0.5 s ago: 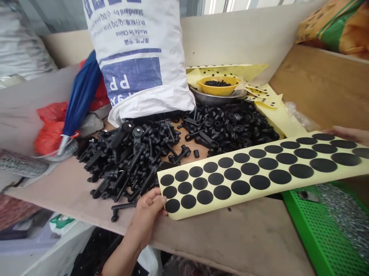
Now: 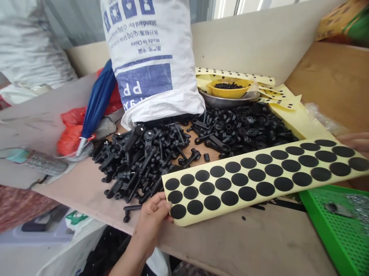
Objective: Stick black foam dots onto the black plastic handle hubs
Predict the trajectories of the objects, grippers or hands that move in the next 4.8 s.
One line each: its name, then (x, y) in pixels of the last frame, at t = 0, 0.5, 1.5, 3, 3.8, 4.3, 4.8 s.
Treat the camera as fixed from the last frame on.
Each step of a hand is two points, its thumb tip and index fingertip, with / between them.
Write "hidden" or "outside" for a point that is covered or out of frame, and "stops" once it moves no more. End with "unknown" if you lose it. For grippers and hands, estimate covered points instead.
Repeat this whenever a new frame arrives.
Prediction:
yellow sheet of large black foam dots: (261, 175) (259, 176) (251, 177) (228, 100) (262, 174) (273, 177) (271, 176)
left hand: (177, 200)/(176, 196) (181, 205)/(181, 200) (189, 209)/(184, 204) (165, 182)/(166, 165) (230, 206)/(216, 184) (209, 208)/(209, 190) (217, 236)/(227, 219)

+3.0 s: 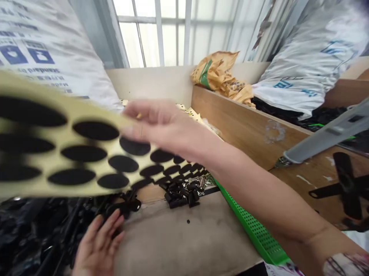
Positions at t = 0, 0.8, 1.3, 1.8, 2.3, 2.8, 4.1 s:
yellow sheet of large black foam dots: (118, 153) (191, 183) (195, 185) (197, 183) stops
black foam dot: hidden (165, 238) (165, 238) (165, 238) (164, 235) (164, 239) (174, 214)
left hand: (91, 247)/(101, 220) (167, 231)/(160, 211) (160, 242)/(158, 221) (174, 270)/(179, 243) (177, 267)/(175, 240) (177, 270)/(176, 241) (176, 233)/(175, 214)
right hand: (121, 133)/(127, 139) (214, 139)/(216, 137) (185, 230)/(180, 237) (184, 231)/(179, 237) (180, 233)/(173, 239) (177, 234)/(177, 243) (185, 215)/(192, 224)

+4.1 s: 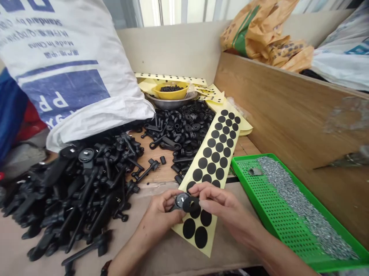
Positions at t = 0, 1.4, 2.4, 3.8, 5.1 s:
black plastic crank handle: (181, 202) (190, 209) (191, 210) (189, 212) hidden
black foam dot: (192, 204) (193, 209) (192, 210) (198, 221) hidden
left hand: (186, 216)/(186, 196) (190, 220)/(192, 198) (192, 214)/(193, 199) (194, 220)/(188, 206) unknown
right hand: (200, 202)/(207, 212) (200, 206)/(207, 213) (200, 207)/(206, 214) (196, 218)/(189, 206) unknown

